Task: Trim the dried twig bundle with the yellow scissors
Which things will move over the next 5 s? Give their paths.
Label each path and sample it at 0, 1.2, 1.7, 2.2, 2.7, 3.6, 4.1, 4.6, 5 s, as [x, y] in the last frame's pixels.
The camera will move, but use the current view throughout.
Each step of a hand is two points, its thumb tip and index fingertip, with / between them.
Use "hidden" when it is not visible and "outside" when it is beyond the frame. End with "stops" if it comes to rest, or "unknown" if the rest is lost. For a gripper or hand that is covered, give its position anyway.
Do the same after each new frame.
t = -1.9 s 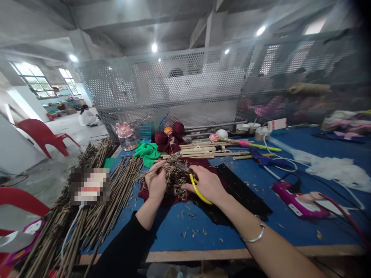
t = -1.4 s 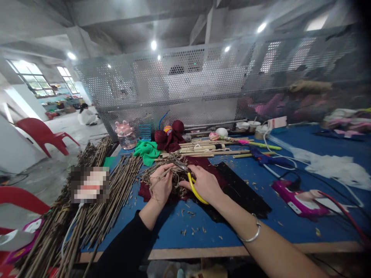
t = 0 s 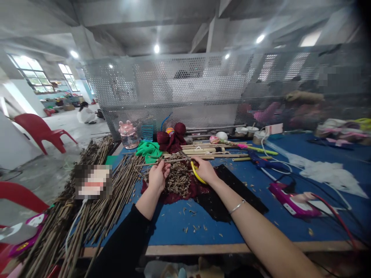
yellow-handled scissors: [192, 163] [192, 177] [192, 176] [194, 176] [192, 176] [193, 172] [193, 172] [198, 169] [198, 173]
long dried stick: hidden [186, 177] [185, 174] [187, 177] [189, 178] [188, 179] [192, 182] [189, 178] [192, 183]
bundle of dried twig bits: [178, 177] [177, 167] stops
left hand: [164, 160]/[164, 162] [188, 173]/[188, 178] [189, 173]/[190, 179] [188, 170]/[188, 178] [191, 172]/[190, 179] [191, 175]/[189, 182] [194, 176]/[192, 185] [191, 173]/[191, 180] [194, 175]/[194, 184]
right hand: [195, 167]/[190, 159] [192, 181]/[186, 172] [190, 181]/[185, 172] [194, 179]/[188, 170] [190, 180]/[187, 170] [197, 176]/[192, 166] [196, 177]/[191, 168] [194, 176]/[193, 167] [193, 184]/[192, 172]

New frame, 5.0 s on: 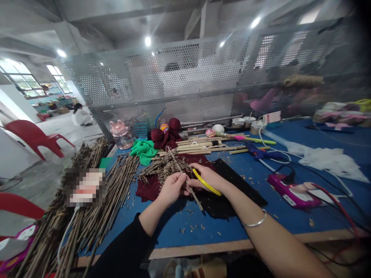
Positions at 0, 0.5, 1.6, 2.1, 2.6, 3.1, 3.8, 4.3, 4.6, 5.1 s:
yellow-handled scissors: [194, 170] [201, 161] [199, 161] [195, 164] [195, 166] [193, 166] [197, 170] [196, 171] [208, 154] [210, 154]
long dried stick: [187, 181] [184, 179] [192, 189] [184, 178] [186, 184] [184, 185] [143, 181] [146, 179] stops
bundle of dried twig bits: [168, 168] [168, 168] [168, 168] [168, 168] [168, 168] [168, 168] [168, 168] [175, 171] [178, 177] [178, 178]
left hand: [188, 173]/[189, 182] [188, 174]/[188, 183] [197, 188]/[194, 197] [187, 174]/[189, 181] [188, 176]/[190, 186] [186, 175]/[187, 185] [149, 175]/[145, 174] [196, 169]/[194, 180] [185, 165]/[181, 168] [188, 178]/[188, 166]
right hand: [188, 182]/[187, 169] [195, 172]/[197, 157] [199, 164]/[196, 156] [191, 174]/[190, 162] [196, 171]/[191, 161] [196, 168]/[191, 163] [195, 181]/[195, 167] [196, 171]/[192, 162] [209, 159]/[209, 151] [210, 158]/[210, 150]

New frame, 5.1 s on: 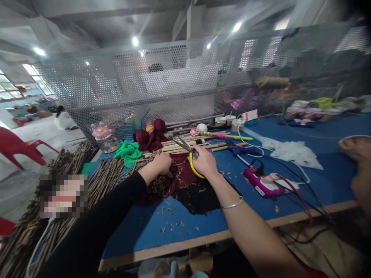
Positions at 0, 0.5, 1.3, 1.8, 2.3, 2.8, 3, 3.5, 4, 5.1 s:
yellow-handled scissors: [191, 152] [189, 152] [177, 170] [176, 174] [176, 172] [176, 172] [176, 172] [174, 174] [174, 175] [176, 161]
bundle of dried twig bits: [160, 178] [159, 176] [154, 176] [154, 180] [152, 179] [155, 179] [154, 180] [155, 181] [156, 180] [156, 177]
left hand: [172, 178]/[172, 166] [171, 160]/[170, 160] [152, 170]/[152, 172] [150, 171]/[151, 173] [149, 169]/[152, 168] [152, 170]/[154, 173] [148, 168]/[151, 171] [154, 170]/[156, 172] [157, 172]/[158, 176] [168, 180]/[168, 168]
right hand: [191, 156]/[191, 148] [189, 158]/[189, 149] [171, 181]/[174, 172] [169, 181]/[182, 181] [170, 185]/[172, 172] [169, 182]/[178, 179] [169, 185]/[174, 174] [168, 186]/[172, 174] [166, 183]/[178, 184] [165, 171]/[169, 163]

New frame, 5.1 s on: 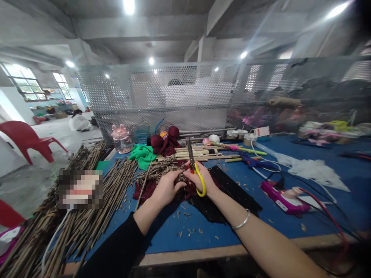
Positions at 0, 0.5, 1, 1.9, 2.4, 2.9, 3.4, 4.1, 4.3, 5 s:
yellow-handled scissors: [195, 165] [200, 161] [191, 167] [193, 165] [193, 167] [187, 175] stops
left hand: [185, 184]/[185, 171] [168, 169]/[171, 174] [177, 173]/[175, 171] [181, 178]/[184, 179] [169, 169]/[171, 172] [172, 172]/[175, 173] [171, 172]/[174, 178] [170, 173]/[174, 176] [172, 174]/[173, 180] [174, 173]/[176, 177]
right hand: [183, 173]/[187, 166] [189, 168]/[193, 163] [182, 178]/[183, 169] [182, 172]/[186, 166] [184, 176]/[186, 167] [180, 188]/[181, 173] [180, 184]/[189, 187] [179, 190]/[182, 178] [177, 191]/[182, 178] [180, 181]/[186, 184]

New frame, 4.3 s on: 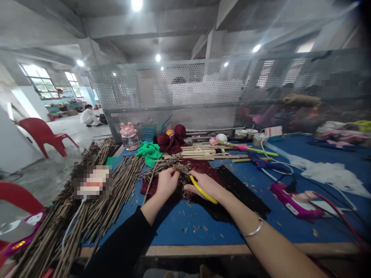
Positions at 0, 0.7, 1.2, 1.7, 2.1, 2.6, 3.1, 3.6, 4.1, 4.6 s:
yellow-handled scissors: [191, 178] [193, 176] [194, 166] [201, 163] [198, 165] [194, 174] stops
left hand: [178, 172]/[180, 178] [180, 171]/[182, 175] [188, 180]/[188, 165] [191, 177]/[191, 178] [186, 173]/[185, 177] [183, 170]/[183, 173] [180, 167]/[180, 170] [181, 168]/[181, 170] [179, 168]/[180, 170] [181, 170]/[182, 176]
right hand: [184, 188]/[188, 176] [186, 179]/[192, 182] [188, 176]/[187, 168] [191, 170]/[193, 164] [191, 172]/[193, 165] [186, 183]/[187, 173] [187, 187]/[187, 172] [187, 184]/[189, 174] [189, 187]/[189, 174] [187, 187]/[187, 176]

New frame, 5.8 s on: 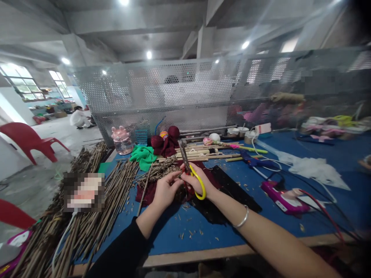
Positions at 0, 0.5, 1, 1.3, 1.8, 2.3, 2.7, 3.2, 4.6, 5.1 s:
yellow-handled scissors: [190, 167] [188, 176] [185, 180] [187, 176] [184, 180] [184, 179] [184, 178] [184, 178] [195, 168] [195, 167]
left hand: [183, 180]/[183, 173] [171, 170]/[172, 172] [175, 173]/[176, 176] [169, 169]/[169, 171] [172, 171]/[170, 171] [173, 171]/[171, 173] [173, 171]/[173, 174] [175, 172]/[176, 173] [173, 177]/[174, 172] [166, 173]/[170, 164]
right hand: [181, 175]/[182, 170] [182, 188]/[182, 174] [177, 191]/[178, 179] [179, 184]/[181, 174] [176, 193]/[178, 175] [176, 193]/[179, 174] [177, 191]/[179, 175] [177, 189]/[180, 176] [187, 172]/[190, 166] [187, 172]/[191, 166]

